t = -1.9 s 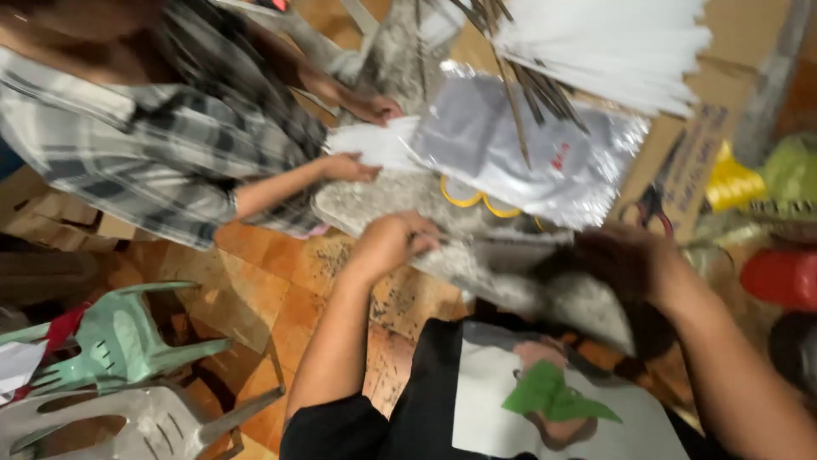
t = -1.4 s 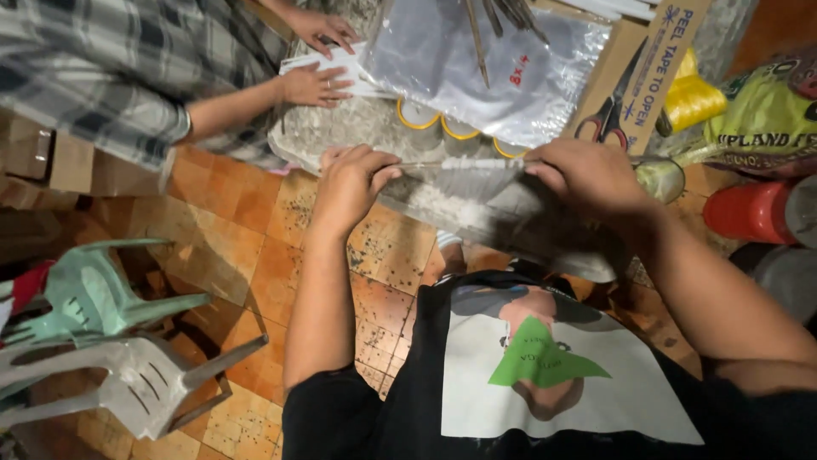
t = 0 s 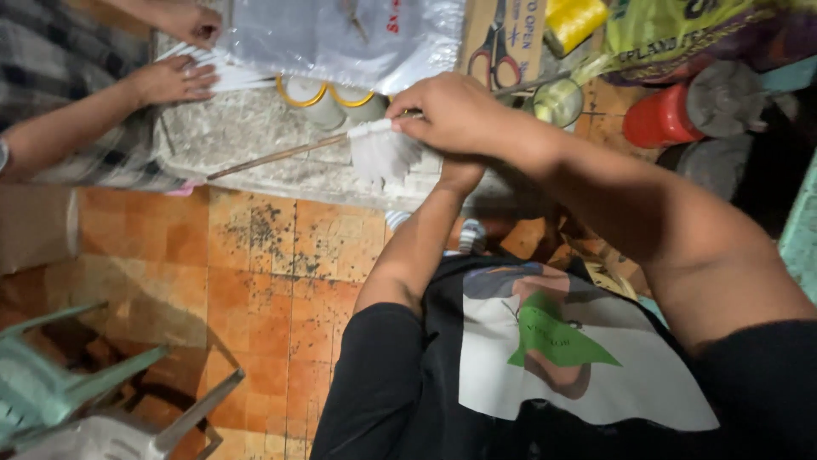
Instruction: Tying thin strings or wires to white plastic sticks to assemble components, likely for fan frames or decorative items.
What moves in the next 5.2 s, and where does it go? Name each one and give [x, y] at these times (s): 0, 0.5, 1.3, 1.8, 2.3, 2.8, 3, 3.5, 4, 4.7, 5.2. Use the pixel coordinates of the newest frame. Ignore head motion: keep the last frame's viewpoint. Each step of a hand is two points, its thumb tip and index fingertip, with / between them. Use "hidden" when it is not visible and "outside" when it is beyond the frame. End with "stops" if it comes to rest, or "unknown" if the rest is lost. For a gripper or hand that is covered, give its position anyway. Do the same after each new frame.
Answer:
long brown wooden rod: [402, 120] [371, 107] [338, 161] [320, 186] [312, 195] [304, 198] [293, 204] [292, 210] [302, 211] [343, 191] [483, 183]
bunch of thin white candles: [383, 152] [379, 146] [373, 158] [380, 173] [376, 175] [371, 178] [367, 182] [367, 183] [371, 186] [378, 183] [368, 170]
thin white threading needle: hidden hidden [327, 211] [314, 188] [316, 186] [319, 180] [322, 176] hidden hidden [366, 155] [341, 138]
left hand: [493, 169]/[499, 160] [480, 165]/[484, 157] [308, 233]/[310, 226] [288, 210]/[285, 213] [295, 204]/[291, 206] [304, 195]/[303, 189] [304, 193]/[303, 189] [300, 182]/[310, 184] [316, 181]/[323, 182] [343, 191]/[347, 181] [331, 179]/[333, 164]
right hand: [396, 122]/[386, 116] [402, 122]/[391, 113] [403, 123]/[393, 114] [407, 135]/[401, 125] [404, 144]/[398, 134] [394, 144]/[387, 138] [390, 148]/[382, 143] [385, 148]/[377, 148] [387, 148]/[383, 155] [410, 156]/[384, 153] [543, 130]/[515, 116]

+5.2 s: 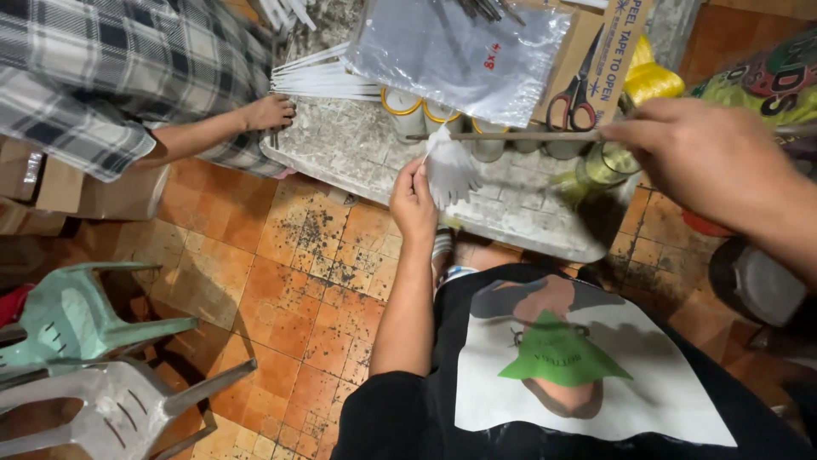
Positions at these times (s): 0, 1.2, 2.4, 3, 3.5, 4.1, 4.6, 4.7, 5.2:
long brown wooden rod: [600, 135] [571, 73] [457, 53] stops
bunch of thin white candles: [451, 170] [452, 157] [466, 169] [479, 177] [470, 163] [472, 166] [482, 171] [482, 171] [474, 170]
thin white threading needle: [435, 138] [440, 127] [484, 126] [484, 139] [475, 125] [485, 127] [546, 148] [572, 157] hidden
yellow plastic string: hidden hidden hidden [421, 147] [425, 140] [445, 135] [472, 116] [510, 134] [487, 130]
left hand: [417, 171]/[422, 160] [421, 153]/[428, 147] [444, 137]/[447, 121] [417, 108]/[423, 96] [563, 152]/[569, 123] [544, 141]/[564, 137] [634, 161]/[663, 158] [658, 205]/[674, 201] [599, 211]/[627, 172]
right hand: [631, 147]/[605, 132] [614, 94]/[591, 75] [457, 143]/[455, 132] [466, 140]/[467, 138] [470, 131]/[472, 120] [465, 131]/[470, 109] [466, 134]/[474, 101] [465, 132]/[471, 100] [467, 126]/[461, 118]

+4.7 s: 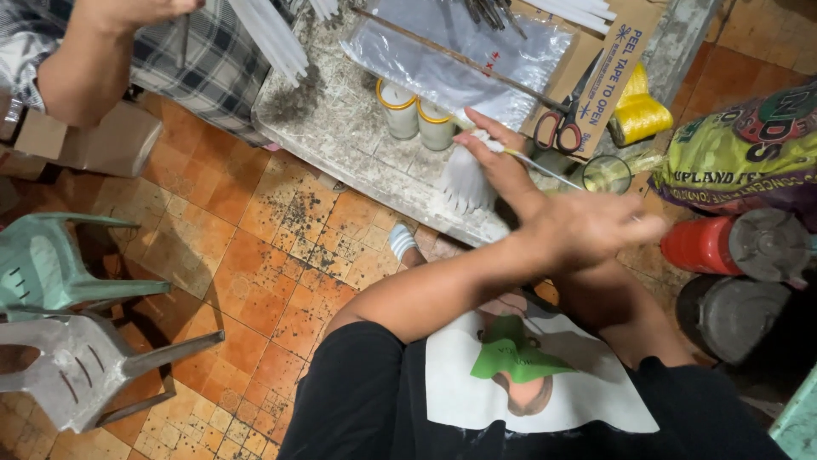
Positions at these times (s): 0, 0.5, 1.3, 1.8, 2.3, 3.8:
yellow plastic string: [500, 146] [477, 139] [502, 152] [495, 125] [488, 94] [476, 135]
left hand: [630, 237]/[646, 235] [570, 234]/[603, 201] [433, 116]/[443, 107] [497, 116]/[492, 110] [497, 95]/[497, 85] [494, 111]/[502, 102]
right hand: [457, 136]/[467, 106] [460, 131]/[456, 122] [461, 136]/[459, 124] [480, 106]/[470, 93] [491, 119]/[487, 119] [485, 129]/[477, 114]

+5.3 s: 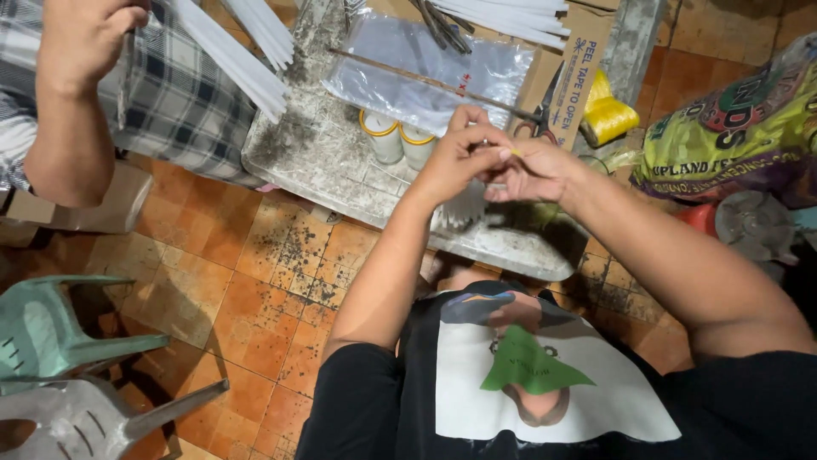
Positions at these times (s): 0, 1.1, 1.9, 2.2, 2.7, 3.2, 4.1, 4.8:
yellow plastic string: [511, 152] [474, 147] [470, 145] [474, 145] [488, 138] [467, 123] [470, 142] [471, 145]
left hand: [508, 155]/[512, 142] [471, 146]/[475, 145] [465, 145]/[464, 138] [472, 143]/[467, 136] [488, 141]/[484, 135] [467, 122]/[466, 117] [448, 144]/[448, 142] [464, 142]/[463, 135]
right hand: [490, 143]/[489, 152] [475, 140]/[473, 138] [480, 134]/[478, 136] [481, 135]/[481, 137] [491, 125]/[493, 128] [461, 159]/[463, 151] [476, 140]/[478, 134] [475, 140]/[472, 137]

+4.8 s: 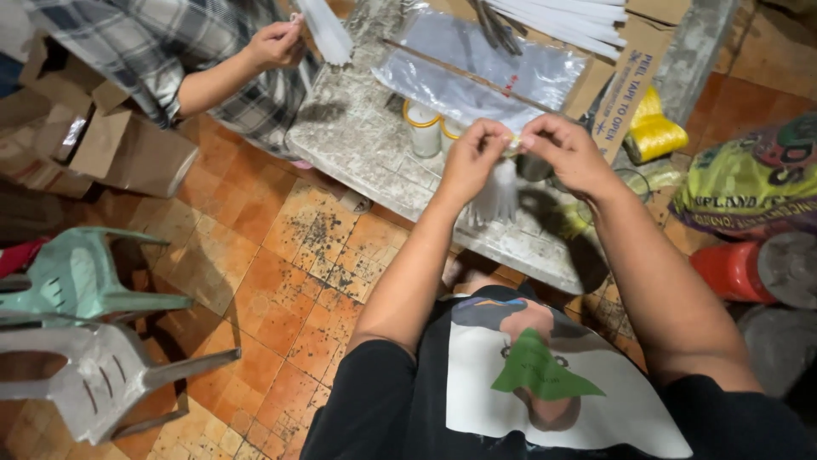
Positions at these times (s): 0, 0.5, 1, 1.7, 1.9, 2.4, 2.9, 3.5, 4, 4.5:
bunch of thin white candles: [494, 192] [494, 199] [441, 198] [371, 191] [367, 198] [346, 168] [337, 159] [337, 172] [335, 162] [339, 86]
yellow plastic string: [516, 141] [504, 142] [389, 95] [305, 137] [297, 136] [306, 94] [283, 97] [287, 108] [285, 79] [295, 36]
left hand: [509, 137]/[509, 131] [510, 130]/[508, 151] [402, 98]/[412, 115] [312, 129]/[318, 149] [295, 127]/[299, 150] [301, 81]/[301, 104] [277, 87]/[277, 112] [282, 94]/[283, 117] [275, 66]/[280, 85] outside/[286, 15]
right hand: [521, 136]/[518, 133] [543, 168]/[542, 149] [584, 240]/[582, 228] [555, 251]/[550, 245] [535, 247]/[529, 243] [523, 255]/[520, 249] [505, 249]/[501, 243] [493, 245]/[492, 239] [491, 250]/[487, 244] [484, 243]/[481, 238]

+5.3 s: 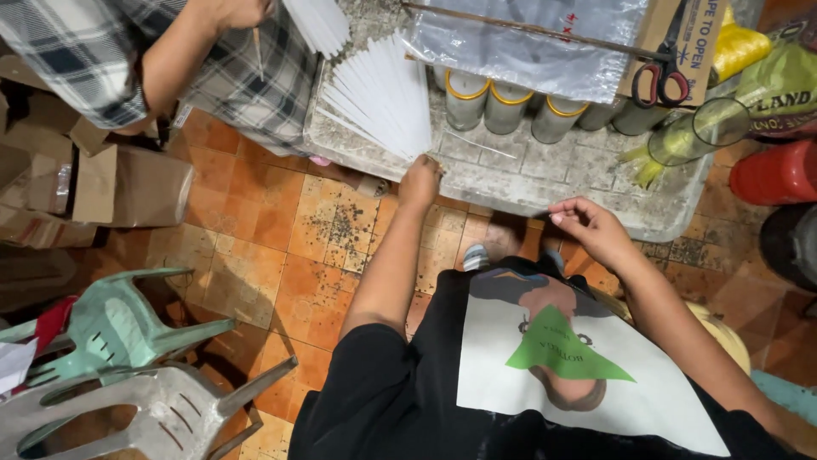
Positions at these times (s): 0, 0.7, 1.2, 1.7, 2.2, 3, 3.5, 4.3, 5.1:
yellow plastic string: hidden hidden hidden hidden hidden hidden hidden [647, 146] [598, 161]
left hand: [439, 171]/[438, 170] [461, 193]/[465, 188] [567, 197]/[566, 190] [786, 128]/[805, 94] [638, 160]/[631, 166] [639, 154]/[628, 157] [659, 132]/[633, 134] [632, 147]/[629, 153] [544, 180]/[534, 184]
right hand: [553, 221]/[552, 210] [716, 186]/[724, 168] [726, 170]/[726, 164] [731, 120]/[752, 103] [721, 160]/[758, 150] [655, 184]/[656, 147] [638, 189]/[637, 160] [645, 190]/[642, 150] [650, 183]/[645, 147]

